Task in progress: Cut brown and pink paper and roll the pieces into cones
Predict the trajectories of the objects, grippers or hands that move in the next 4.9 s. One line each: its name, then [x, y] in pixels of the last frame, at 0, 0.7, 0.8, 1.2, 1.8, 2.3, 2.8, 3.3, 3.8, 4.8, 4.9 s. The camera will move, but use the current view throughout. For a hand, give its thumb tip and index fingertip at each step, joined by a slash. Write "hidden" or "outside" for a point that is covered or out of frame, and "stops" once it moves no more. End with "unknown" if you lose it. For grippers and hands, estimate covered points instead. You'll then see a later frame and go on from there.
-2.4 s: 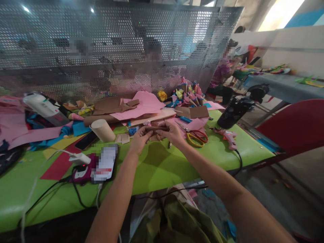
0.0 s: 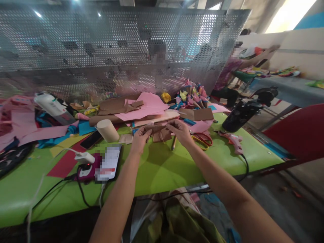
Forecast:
left hand: [154, 130]/[152, 129] [155, 131]/[154, 128] [155, 131]/[154, 128] [157, 132]/[157, 130] [155, 130]/[153, 131] [155, 131]/[154, 132] [153, 131]/[152, 121] [154, 129]/[152, 132] [154, 130]/[151, 131] [153, 131]/[146, 122] [154, 132]/[146, 122]
right hand: [166, 125]/[167, 127] [165, 125]/[166, 129] [165, 126]/[165, 129] [163, 130]/[163, 130] [164, 126]/[165, 127] [163, 127]/[165, 128] [162, 128]/[164, 129] [163, 127]/[166, 128] [163, 129]/[161, 125] stops

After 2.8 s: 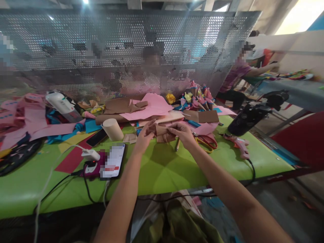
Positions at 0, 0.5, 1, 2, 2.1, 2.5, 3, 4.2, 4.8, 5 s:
left hand: [158, 132]/[157, 122] [159, 130]/[156, 132] [158, 130]/[156, 131] [157, 131]/[151, 122] [158, 132]/[151, 122] [157, 131]/[153, 122] [161, 134]/[151, 117] [159, 133]/[158, 123] [163, 134]/[161, 125] [163, 134]/[161, 124]
right hand: [167, 129]/[169, 130] [168, 128]/[170, 129] [167, 130]/[166, 126] [168, 133]/[166, 131] [168, 131]/[165, 129] [168, 129]/[169, 126] [172, 128]/[170, 125] [178, 122]/[178, 121] [240, 146]/[246, 144] [237, 147]/[242, 144]

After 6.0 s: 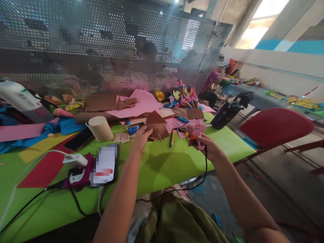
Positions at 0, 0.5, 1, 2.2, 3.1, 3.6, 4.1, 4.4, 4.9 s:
pink hot glue gun: [195, 128] [181, 137] [175, 138] [176, 138] [175, 137] [177, 136] [179, 134] [180, 133] [181, 132]
right hand: [193, 136]/[190, 139] [178, 145]/[180, 148] [174, 146]/[179, 152] [173, 146]/[177, 150] [173, 145]/[178, 150] [175, 144]/[178, 148] [175, 143]/[180, 147] [176, 142]/[179, 145] [177, 140]/[182, 144]

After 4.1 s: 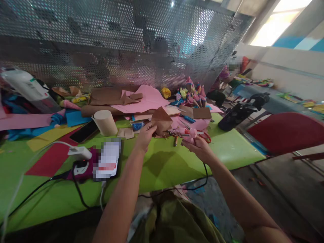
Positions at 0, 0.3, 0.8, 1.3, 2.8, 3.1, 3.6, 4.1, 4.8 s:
pink hot glue gun: [186, 134] [187, 133] [188, 131] [189, 130] [192, 126] [192, 127] [192, 127] stops
right hand: [181, 142]/[185, 147] [182, 141]/[184, 145] [183, 140]/[187, 144] [183, 138]/[188, 142] [187, 133]/[194, 140] [187, 132]/[192, 140] [187, 133]/[191, 140] [185, 136]/[190, 142] [183, 137]/[188, 142]

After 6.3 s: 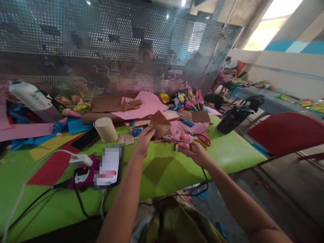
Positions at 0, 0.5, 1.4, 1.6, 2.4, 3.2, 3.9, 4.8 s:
brown paper piece with pink tip: [159, 125] [160, 126] [161, 125] [161, 125] [159, 127] [156, 125] [163, 126] [169, 127]
pink hot glue gun: [182, 140] [187, 135] [228, 127] [239, 132] hidden [239, 139] stops
left hand: [158, 131]/[158, 130] [159, 130]/[157, 131] [157, 129]/[153, 127] [157, 128]/[152, 127] [156, 131]/[152, 128] [161, 131]/[158, 129] [162, 131]/[159, 128] [162, 136]/[166, 122]
right hand: [177, 148]/[181, 152] [180, 144]/[186, 148] [218, 129]/[218, 133] [230, 131]/[231, 136] [219, 126]/[218, 126] [163, 135]/[157, 127] [170, 131]/[163, 131] [174, 130]/[166, 123]

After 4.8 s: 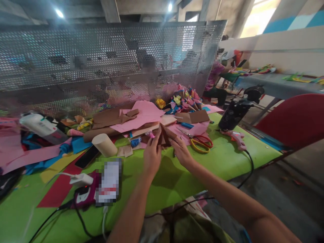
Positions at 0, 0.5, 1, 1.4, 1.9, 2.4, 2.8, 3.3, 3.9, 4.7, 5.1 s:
brown paper piece with pink tip: [163, 135] [163, 136] [165, 137] [166, 137] [168, 137] [170, 138] [171, 139] [170, 143] [167, 144] [161, 138] [163, 139]
left hand: [158, 145]/[160, 130] [157, 147]/[161, 134] [158, 146]/[162, 134] [159, 146]/[163, 135] [160, 147]/[164, 135] [164, 148]/[168, 137] [165, 149]/[169, 137] [166, 141]/[163, 143] [162, 141]/[159, 141] [156, 139]/[153, 140] [158, 140]/[155, 139]
right hand: [167, 138]/[160, 132] [166, 143]/[161, 132] [164, 142]/[161, 130] [166, 140]/[161, 134] [166, 141]/[163, 132] [168, 139]/[164, 132] [169, 138]/[166, 133] [166, 142]/[164, 137] [164, 144]/[162, 139] unknown

